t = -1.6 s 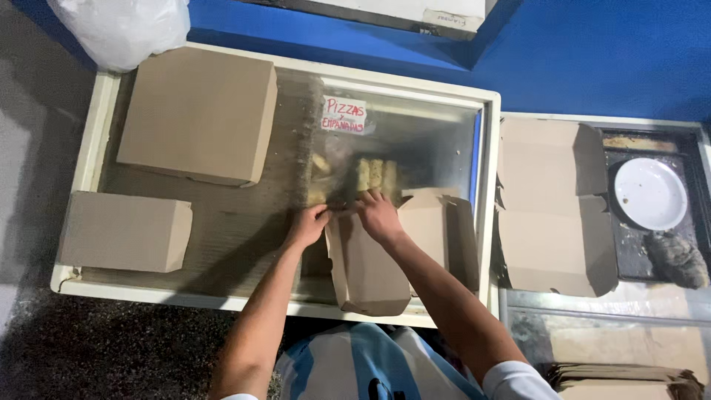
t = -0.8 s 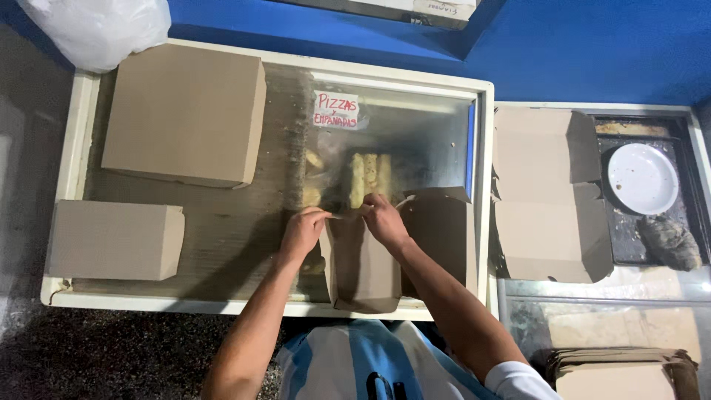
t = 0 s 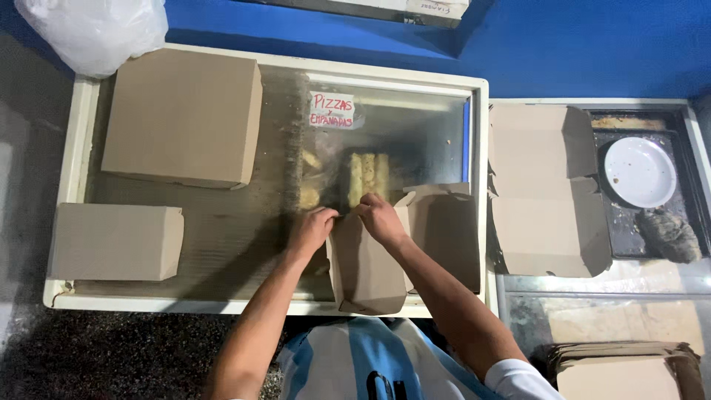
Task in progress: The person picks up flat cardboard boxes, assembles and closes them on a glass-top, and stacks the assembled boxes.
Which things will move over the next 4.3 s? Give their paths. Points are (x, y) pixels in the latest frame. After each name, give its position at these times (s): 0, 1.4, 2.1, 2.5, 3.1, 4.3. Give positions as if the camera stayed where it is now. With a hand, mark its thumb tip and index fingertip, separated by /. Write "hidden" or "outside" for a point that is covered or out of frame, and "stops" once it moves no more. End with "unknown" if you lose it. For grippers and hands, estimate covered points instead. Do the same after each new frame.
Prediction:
left hand: (329, 216)/(338, 211) (450, 182)/(443, 183) (432, 192)/(438, 193) (428, 194)/(433, 197) (421, 197)/(424, 182) (416, 200)/(408, 206)
right hand: (358, 213)/(359, 216) (478, 207)/(475, 204) (471, 201)/(471, 199) (467, 207)/(464, 204) (463, 201)/(457, 197) (437, 199)/(432, 200)

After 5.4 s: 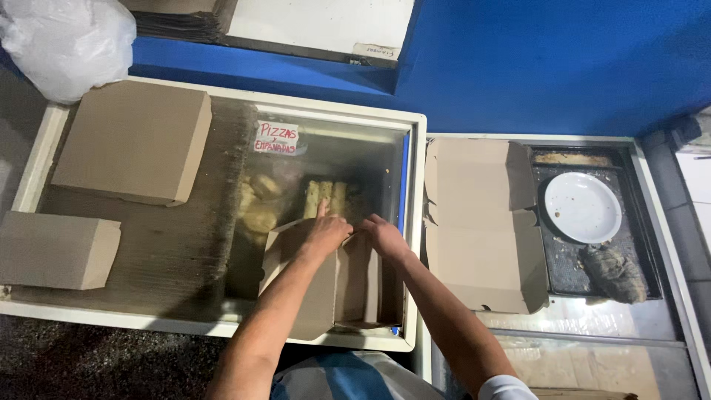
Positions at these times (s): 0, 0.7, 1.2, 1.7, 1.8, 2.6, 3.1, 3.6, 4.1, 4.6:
small brown cardboard clamshell box: (333, 278) (328, 266) (325, 252) (324, 248) (323, 248) (324, 250) (329, 258) (334, 290) (333, 291) (336, 283)
left hand: (347, 234)/(349, 233) (285, 311)/(285, 348) (290, 274)/(279, 261) (359, 268)/(354, 263) (369, 264)/(363, 256) (276, 224)/(265, 220) (275, 264)/(258, 249) (268, 310)/(272, 276) (272, 275)/(288, 297) (283, 277)/(271, 280)
right hand: (367, 232)/(362, 231) (395, 238)/(395, 245) (380, 277)/(376, 253) (380, 272)/(374, 261) (378, 275)/(374, 265) (371, 223)/(372, 212) (386, 257)/(381, 236) (390, 278)/(381, 266) (390, 263)/(389, 266) (393, 260)/(389, 262)

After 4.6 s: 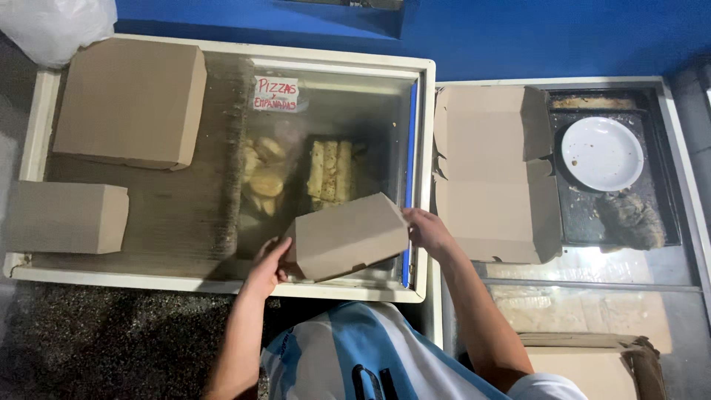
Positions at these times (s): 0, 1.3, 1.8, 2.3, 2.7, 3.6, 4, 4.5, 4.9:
small brown cardboard clamshell box: (347, 238) (353, 247) (317, 242) (122, 232) (66, 217) (33, 222) stops
left hand: (294, 234)/(282, 239) (317, 255)/(304, 261) (271, 258)/(268, 250) (43, 252)/(56, 242) outside/(11, 225) outside (193, 244)/(201, 242) (435, 283)/(442, 269) (453, 254)/(451, 255)
right hand: (404, 213)/(400, 215) (391, 237)/(390, 239) (348, 257)/(353, 238) (149, 246)/(168, 226) (57, 240)/(100, 210) (183, 265)/(185, 277) (318, 284)/(308, 301) (446, 286)/(441, 291) (474, 274)/(468, 277)

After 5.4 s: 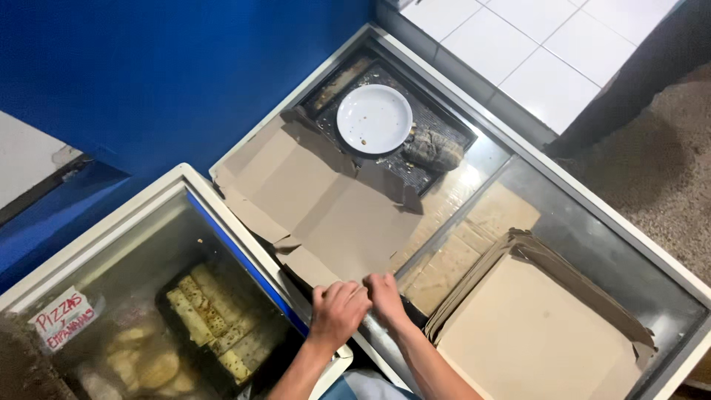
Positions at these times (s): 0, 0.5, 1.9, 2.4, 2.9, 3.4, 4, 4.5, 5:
small brown cardboard clamshell box: (317, 211) (390, 259) (193, 373) (193, 368) (178, 381) (178, 384) (174, 393) (174, 398) outside
left hand: (366, 300)/(362, 290) (251, 273)/(286, 255) outside outside outside outside outside outside outside
right hand: (368, 279)/(368, 286) (424, 312)/(442, 318) outside/(233, 399) outside outside outside (269, 389)/(246, 384) (265, 390)/(259, 391) (257, 399)/(261, 393)

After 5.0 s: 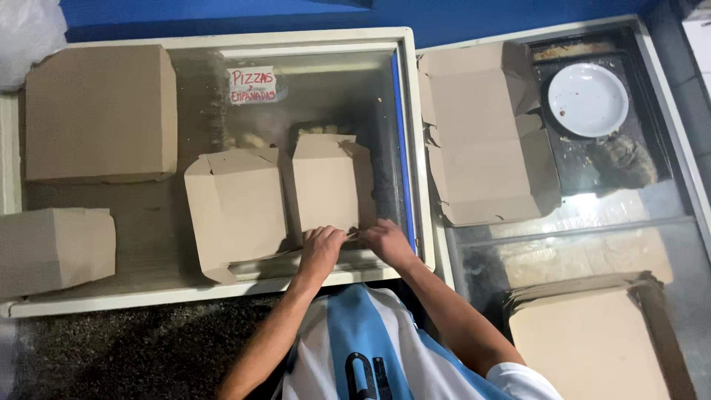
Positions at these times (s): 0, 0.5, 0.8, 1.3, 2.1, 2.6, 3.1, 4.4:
small brown cardboard clamshell box: (283, 206) (280, 209) (286, 204) (289, 207) (290, 203) (289, 203) (308, 207) (320, 202)
left hand: (348, 240)/(343, 240) (348, 236)/(343, 234) (282, 258)/(286, 245) (248, 302)/(247, 296) (253, 271)/(243, 276) (243, 277)/(237, 273) (239, 209)/(228, 195) (243, 194)/(250, 187)
right hand: (357, 243)/(362, 241) (360, 238)/(365, 238) (375, 225)/(376, 227) (300, 271)/(296, 266) (286, 265)/(278, 253) (284, 261)/(281, 257) (293, 270)/(292, 256) (268, 199)/(270, 190)

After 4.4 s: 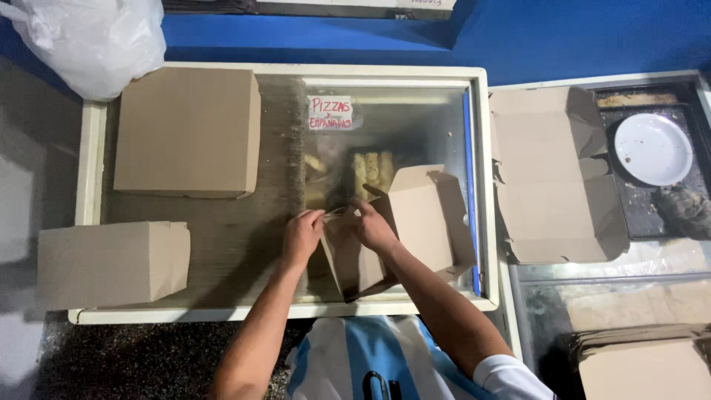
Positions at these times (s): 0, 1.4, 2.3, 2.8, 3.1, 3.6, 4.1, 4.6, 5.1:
left hand: (320, 219)/(326, 214) (349, 206)/(353, 198) (345, 209)/(349, 202) (346, 210)/(351, 207) (347, 201)/(343, 201) (342, 208)/(346, 201) (328, 230)/(320, 215) (343, 219)/(332, 197) (390, 169)/(389, 152)
right hand: (345, 226)/(346, 218) (377, 200)/(373, 199) (369, 198)/(363, 200) (365, 201)/(365, 205) (367, 200)/(362, 202) (368, 199)/(370, 198) (443, 199)/(452, 185) (457, 225)/(469, 211) (420, 170)/(420, 163)

